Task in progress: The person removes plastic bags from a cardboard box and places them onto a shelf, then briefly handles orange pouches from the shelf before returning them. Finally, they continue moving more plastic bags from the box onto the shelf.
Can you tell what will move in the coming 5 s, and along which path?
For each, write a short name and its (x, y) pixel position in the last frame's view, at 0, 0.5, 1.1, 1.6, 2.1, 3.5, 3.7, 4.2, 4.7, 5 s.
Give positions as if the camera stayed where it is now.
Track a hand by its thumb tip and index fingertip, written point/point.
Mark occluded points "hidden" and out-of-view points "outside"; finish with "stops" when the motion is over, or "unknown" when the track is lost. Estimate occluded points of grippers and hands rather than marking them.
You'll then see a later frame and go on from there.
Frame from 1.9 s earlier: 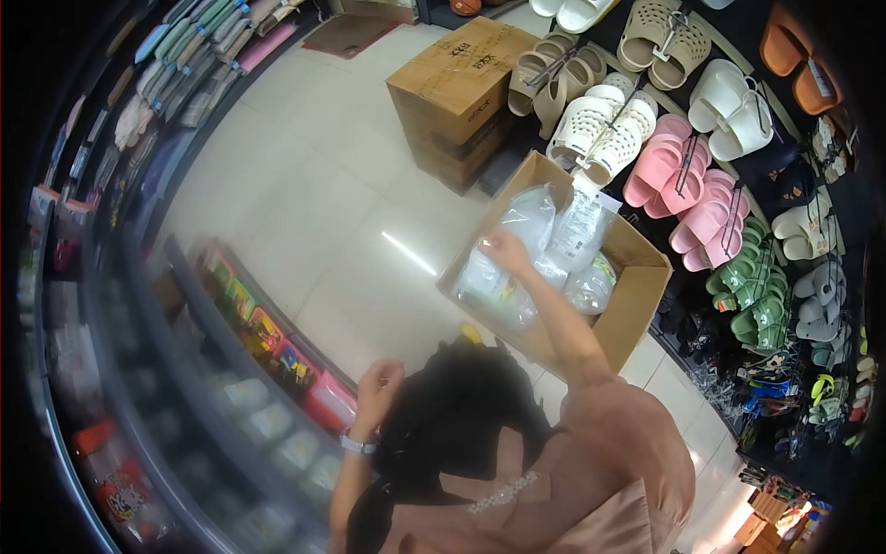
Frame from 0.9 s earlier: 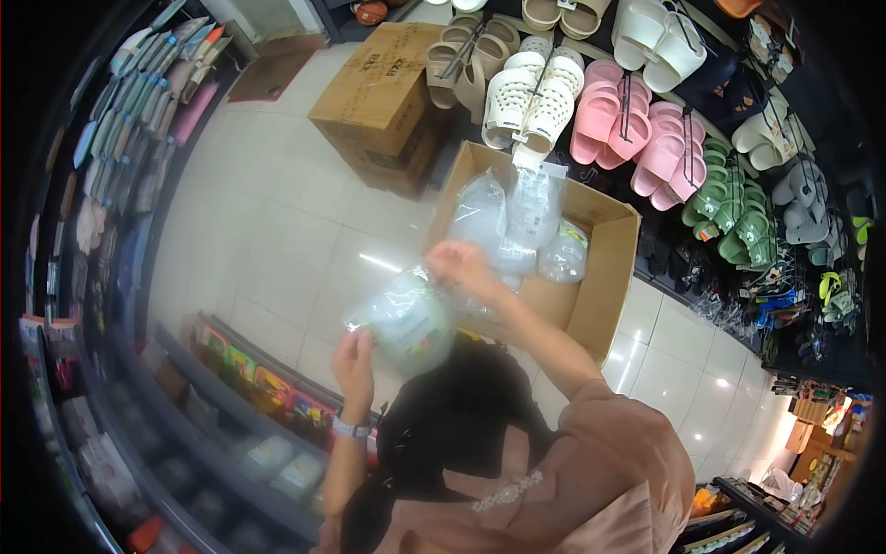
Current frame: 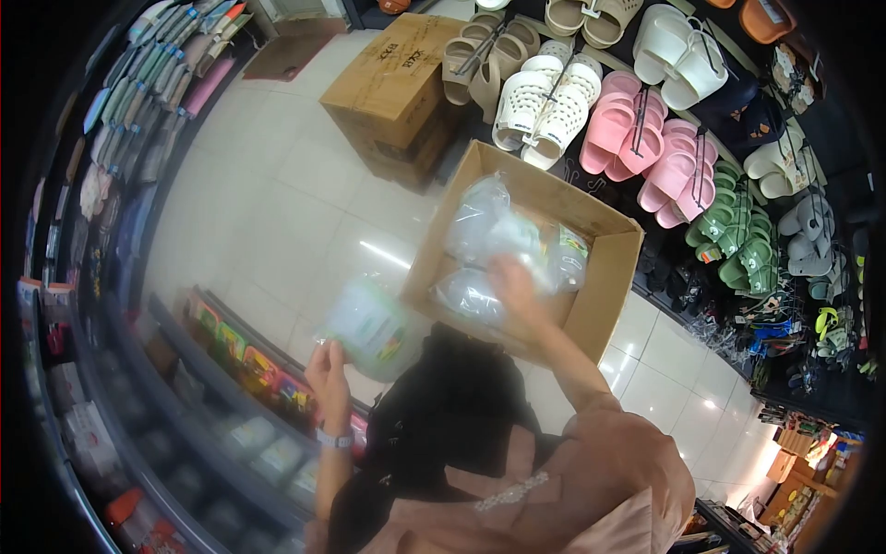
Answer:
clear bag of plastic bowls with green label: (367, 328) (355, 339) (365, 330) (336, 362) (323, 377) (212, 483) (209, 506) (242, 522) (257, 523) (235, 532)
clear bag of plastic bowls with green label: (478, 217) (478, 217) (478, 217) (473, 233) (478, 237) (219, 350) (201, 394) (180, 459) (192, 487) (209, 479)
clear bag of plastic bowls with green label: (521, 252) (531, 302) stops
left hand: (334, 344)/(341, 342) (324, 355)/(333, 355) (333, 349)/(339, 347) (313, 383)/(320, 382) (308, 399)/(315, 397) (218, 505)/(218, 497) (219, 528)/(218, 521) (251, 544)/(251, 543) (266, 540)/(268, 544) (246, 541)/(252, 552)
right hand: (498, 266)/(498, 262) (589, 259)/(591, 251) (532, 243)/(530, 241) (476, 180)/(482, 182) (479, 183)/(481, 191) (228, 296)/(235, 303) (200, 346)/(207, 352) (162, 428)/(166, 431) (163, 476)/(164, 477) (185, 475)/(183, 479)

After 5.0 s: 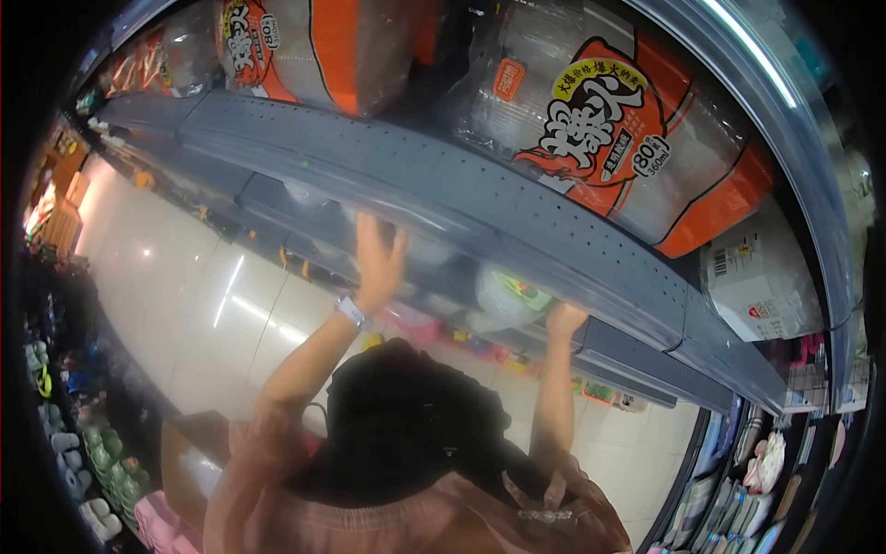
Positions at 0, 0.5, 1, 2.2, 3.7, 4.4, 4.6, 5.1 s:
clear bag of plastic bowls with green label: (512, 295) (513, 289) (506, 263) stops
clear bag of plastic bowls with green label: hidden hidden hidden (245, 491) (240, 522) (236, 529) (241, 532) outside
left hand: (403, 233)/(392, 212) (421, 267)/(409, 231) (366, 358)/(366, 347) outside/(297, 551) (223, 548)/outside outside outside outside
right hand: (565, 287)/(573, 275) (522, 309)/(553, 289) (513, 300)/(529, 283) (237, 515)/(239, 513) (197, 525)/(198, 522) (201, 552)/(205, 551) outside (224, 539)/(227, 537)

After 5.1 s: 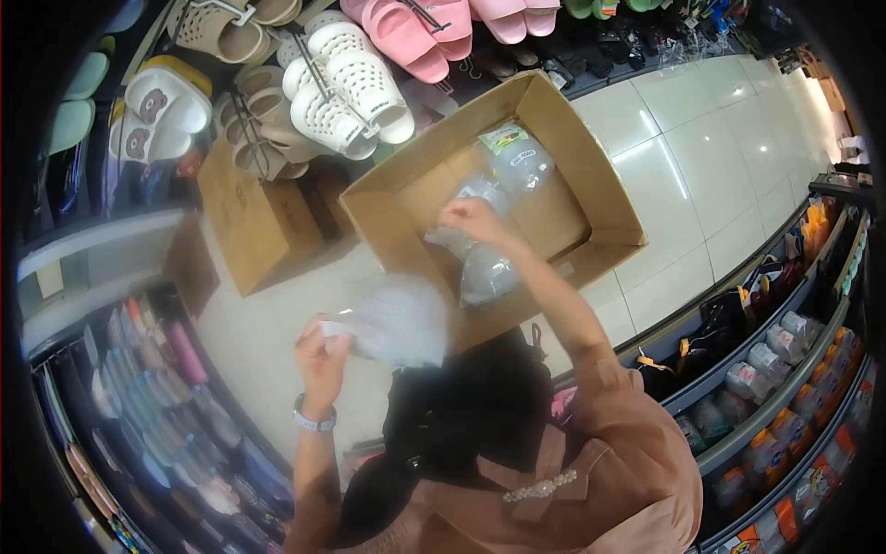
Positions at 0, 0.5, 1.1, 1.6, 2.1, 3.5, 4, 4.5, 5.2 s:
clear bag of plastic bowls with green label: (489, 273) (497, 263) (498, 266) (557, 381) (509, 510) outside outside outside outside
clear bag of plastic bowls with green label: (393, 321) (346, 319) (370, 315) (408, 370) (397, 474) outside outside outside outside
left hand: (355, 339)/(356, 334) (298, 336)/(308, 327) (316, 326)/(328, 313) (347, 344)/(358, 332) (377, 459)/(379, 450) outside outside outside outside
right hand: (441, 228)/(442, 231) (475, 304)/(477, 299) (522, 255)/(521, 252) (598, 398)/(594, 392) (504, 529)/(508, 527) outside outside outside outside

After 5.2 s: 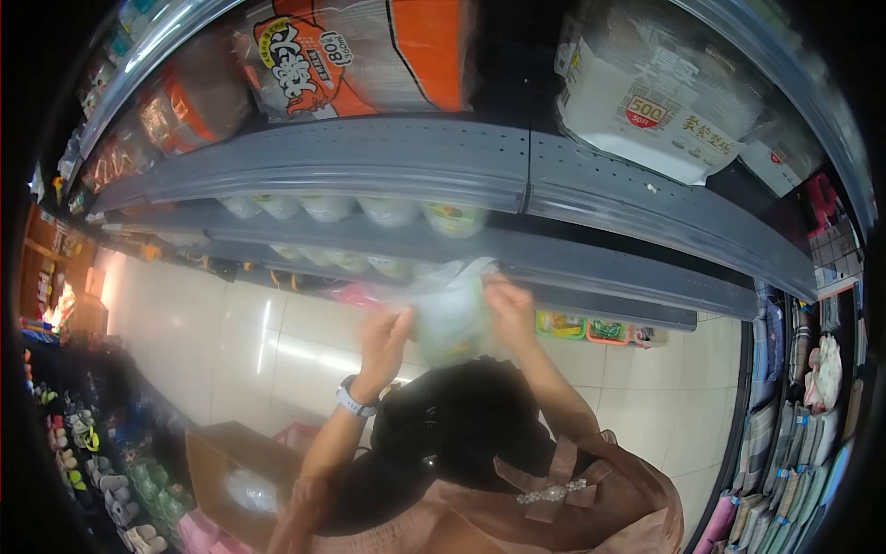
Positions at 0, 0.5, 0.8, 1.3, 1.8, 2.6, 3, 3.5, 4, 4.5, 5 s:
clear bag of plastic bowls with green label: (450, 313) (560, 262) (551, 230) (542, 223) (542, 223) (542, 223) hidden hidden hidden hidden hidden
clear bag of plastic bowls with green label: (271, 498) (271, 498) (271, 498) (271, 498) (271, 498) (271, 498) (271, 498) (271, 498) (271, 498) (256, 525) (240, 528)
left hand: (406, 312)/(416, 318) (408, 336)/(417, 343) (395, 350)/(403, 354) (394, 361)/(402, 364) (376, 380)/(385, 383) (286, 479)/(293, 477) (271, 543)/(276, 540) outside/(274, 551) (269, 548)/(270, 544) (248, 551)/outside (243, 541)/(244, 540)
right hand: (488, 291)/(477, 287) (627, 241)/(614, 228) (625, 205)/(618, 193) (567, 246)/(571, 248) (437, 259)/(437, 236) (330, 369)/(329, 365) (276, 491)/(273, 483) (275, 498)/(277, 495) (295, 487)/(296, 483) (233, 516)/(238, 518) (224, 517)/(227, 518)

